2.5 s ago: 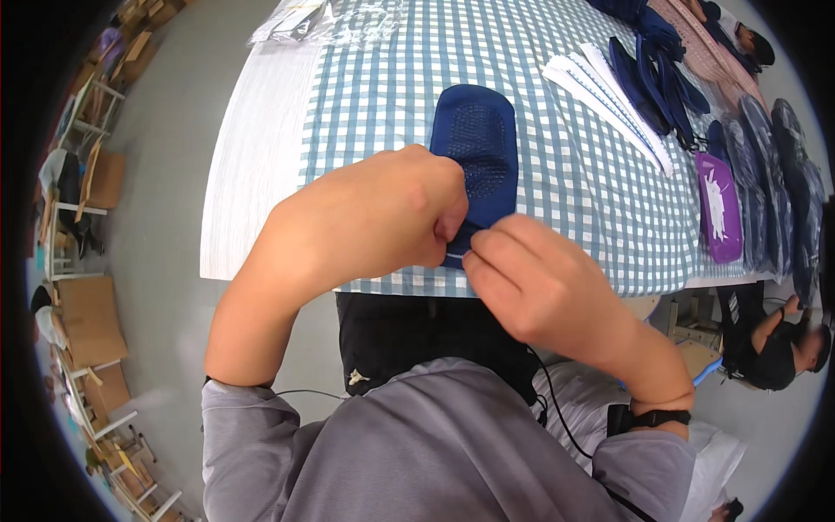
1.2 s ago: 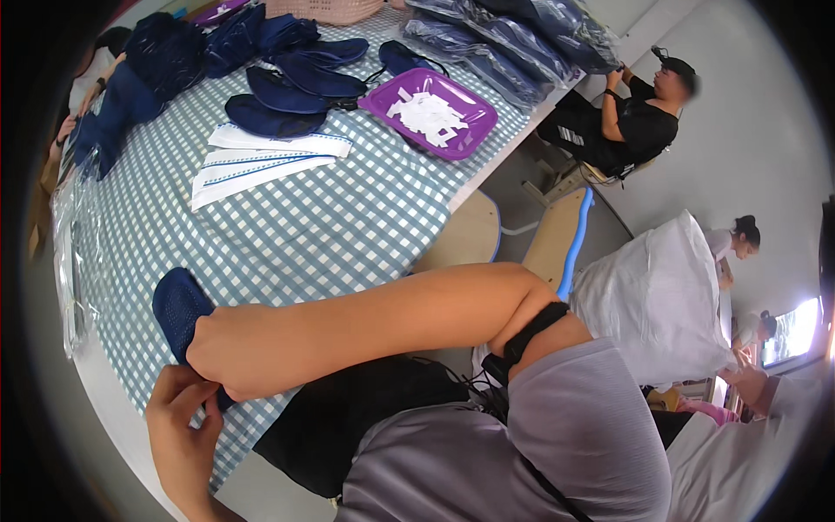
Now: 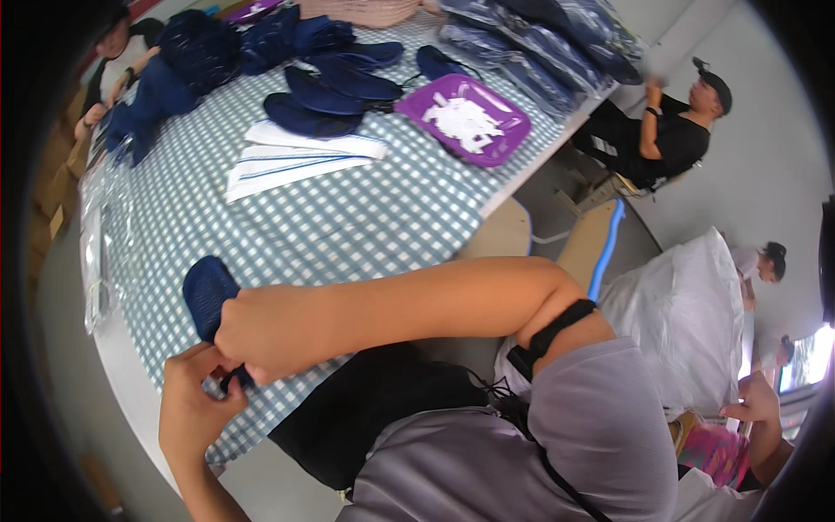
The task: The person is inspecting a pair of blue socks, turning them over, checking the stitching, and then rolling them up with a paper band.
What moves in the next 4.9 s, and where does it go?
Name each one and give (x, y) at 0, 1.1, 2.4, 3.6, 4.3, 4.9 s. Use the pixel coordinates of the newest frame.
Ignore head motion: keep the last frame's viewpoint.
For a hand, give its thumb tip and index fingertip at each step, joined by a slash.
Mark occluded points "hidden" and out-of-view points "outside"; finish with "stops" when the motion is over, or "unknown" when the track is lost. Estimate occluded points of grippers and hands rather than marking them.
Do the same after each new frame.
navy blue socks: (214, 313) (227, 306) (224, 299) (223, 287) (225, 287) (231, 284)
left hand: (229, 383)/(227, 362) (249, 370)/(245, 352) (232, 351)/(231, 332) (222, 329)/(223, 310) (220, 323)/(218, 303) (216, 315)/(216, 299)
right hand: (260, 358)/(258, 355) (278, 348)/(278, 343) (264, 328)/(253, 322) (257, 313)/(251, 306) (238, 283)/(238, 278) (249, 295)/(230, 284)

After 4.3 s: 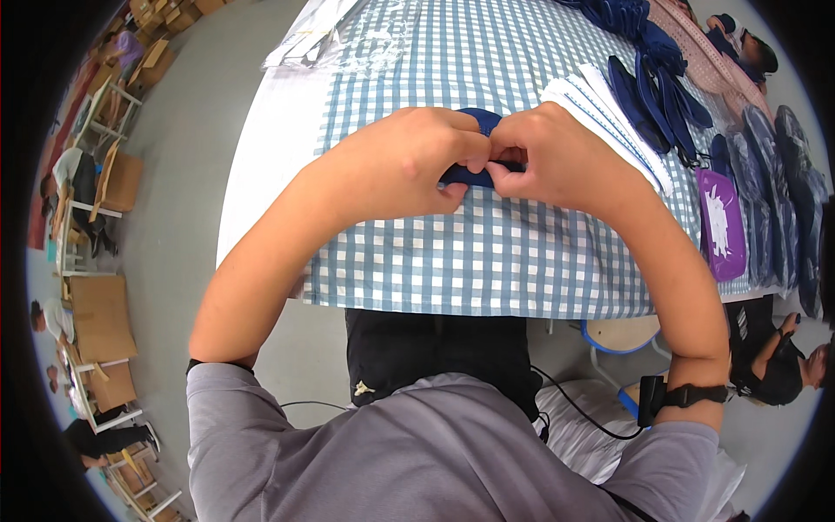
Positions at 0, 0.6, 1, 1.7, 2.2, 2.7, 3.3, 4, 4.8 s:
navy blue socks: (480, 159) (489, 163) (480, 146) (484, 146) (485, 140) (488, 138) (482, 135) (481, 113) (477, 105)
left hand: (445, 181)/(463, 165) (446, 172)/(461, 160) (446, 144)/(458, 136) (454, 151)/(473, 133) (452, 144)/(466, 132) (456, 144)/(473, 134) (453, 138)/(474, 125) (453, 115)/(471, 102) (448, 117)/(469, 91)
right hand: (496, 169)/(495, 164) (493, 186)/(490, 163) (495, 151)/(498, 145) (496, 139)/(491, 131) (498, 146)/(498, 129) (498, 125)/(500, 127) (498, 126)/(498, 116) (498, 113)/(498, 105) (488, 124)/(488, 100)

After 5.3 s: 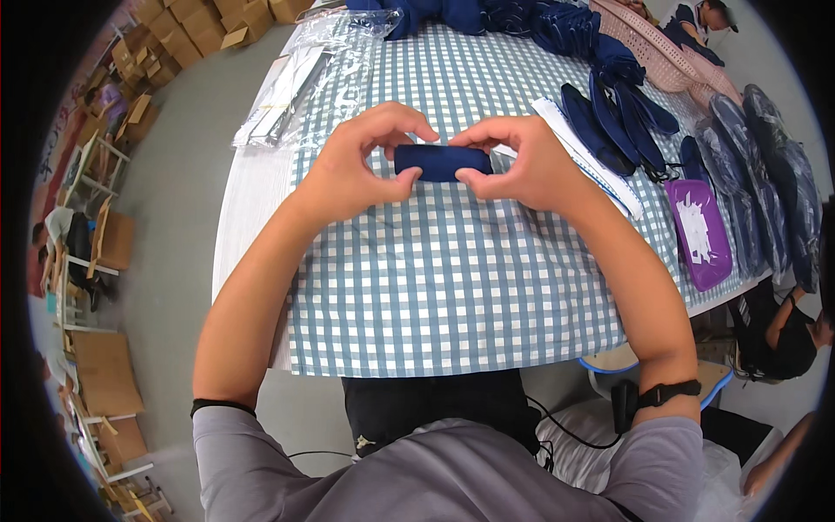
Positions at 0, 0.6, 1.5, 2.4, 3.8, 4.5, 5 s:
navy blue socks: (442, 163) (459, 183) (449, 204) (466, 215) (637, 79) (465, 147) (460, 146)
navy eye mask with white logo: (595, 130) (595, 130) (595, 130) (595, 130) (437, 91) (448, 227) (451, 225)
left hand: (410, 177)/(430, 140) (402, 191)/(441, 182) (420, 229)/(436, 190) (445, 217)/(444, 205) (406, 49)/(408, 46) (487, 287)/(434, 239) (488, 292)/(465, 269)
right hand: (461, 182)/(454, 150) (474, 184)/(454, 165) (468, 217)/(449, 186) (476, 214)/(470, 201) (624, 66)/(618, 64) (476, 149)/(473, 141) (474, 145)/(467, 141)

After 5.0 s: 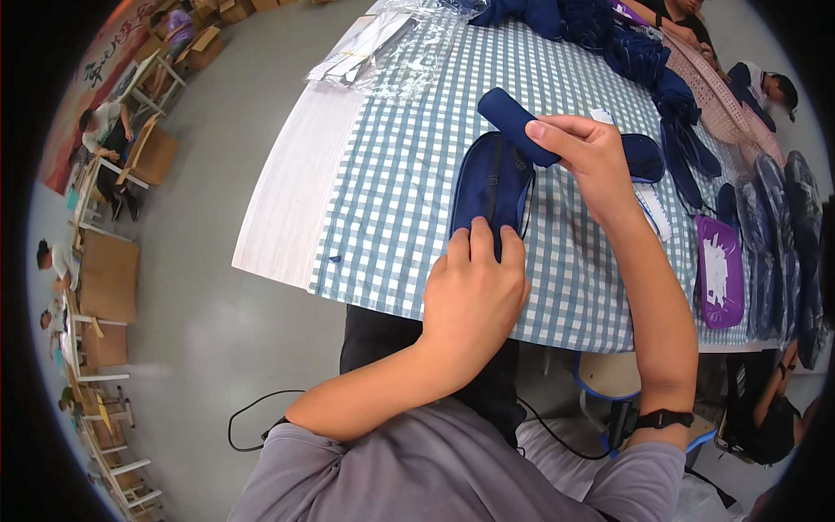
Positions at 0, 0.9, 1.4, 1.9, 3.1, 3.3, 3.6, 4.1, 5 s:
navy blue socks: (518, 127) (506, 145) (507, 145) (508, 146) (490, 273) stops
navy eye mask with white logo: (492, 198) (498, 222) (496, 224) (498, 226) (496, 217) (494, 217) (496, 215) (496, 213) (507, 210)
left hand: (512, 268)/(496, 239) (475, 310)/(486, 285) (495, 306)/(495, 283) (497, 311)/(493, 289) (487, 344)/(498, 315) (473, 352)/(494, 331) (463, 356)/(477, 336) (452, 345)/(462, 332) (477, 245)/(503, 230)
right hand: (531, 128)/(525, 125) (512, 148)/(511, 145) (514, 147)/(512, 144) (516, 148)/(514, 145) (500, 275)/(502, 259) stops

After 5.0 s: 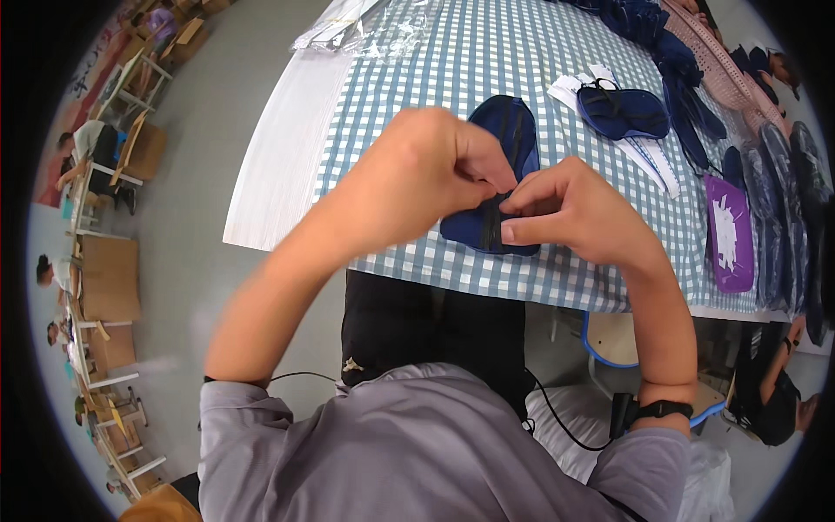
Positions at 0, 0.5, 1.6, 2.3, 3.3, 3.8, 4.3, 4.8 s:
navy blue socks: (488, 231) (490, 232) (498, 230) (501, 230) (503, 214) (491, 197) hidden hidden
left hand: (475, 198)/(504, 181) (474, 209)/(483, 192) (474, 248)/(478, 230) (469, 242)/(477, 228) (460, 225)/(489, 200) (467, 209)/(482, 185) (473, 183)/(484, 167) (465, 190)/(487, 169)
right hand: (503, 233)/(501, 221) (502, 237)/(498, 210) (503, 232)/(501, 219) (519, 213)/(501, 213) (526, 197)/(513, 199) (509, 244)/(511, 238) (511, 205)/(510, 188) (513, 198)/(515, 184)

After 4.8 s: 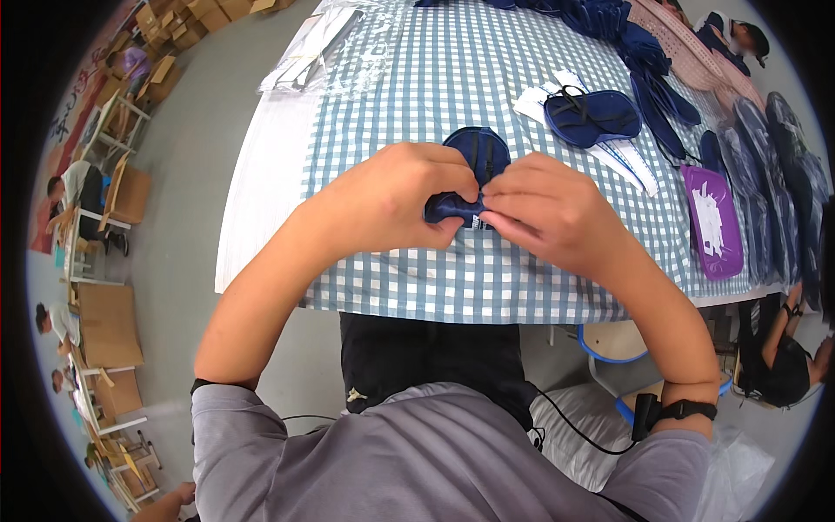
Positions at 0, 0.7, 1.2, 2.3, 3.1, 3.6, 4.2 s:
left hand: (441, 220)/(460, 198) (450, 179)/(457, 176) (453, 194)/(467, 178) (454, 187)/(464, 170) (455, 181)/(467, 166) (456, 181)/(469, 166) (444, 181)/(467, 168)
right hand: (489, 223)/(489, 209) (489, 175)/(491, 176) (489, 181)/(487, 181) (490, 186)/(491, 175) (492, 167)/(499, 175) (494, 174)/(494, 161) (493, 174)/(491, 161)

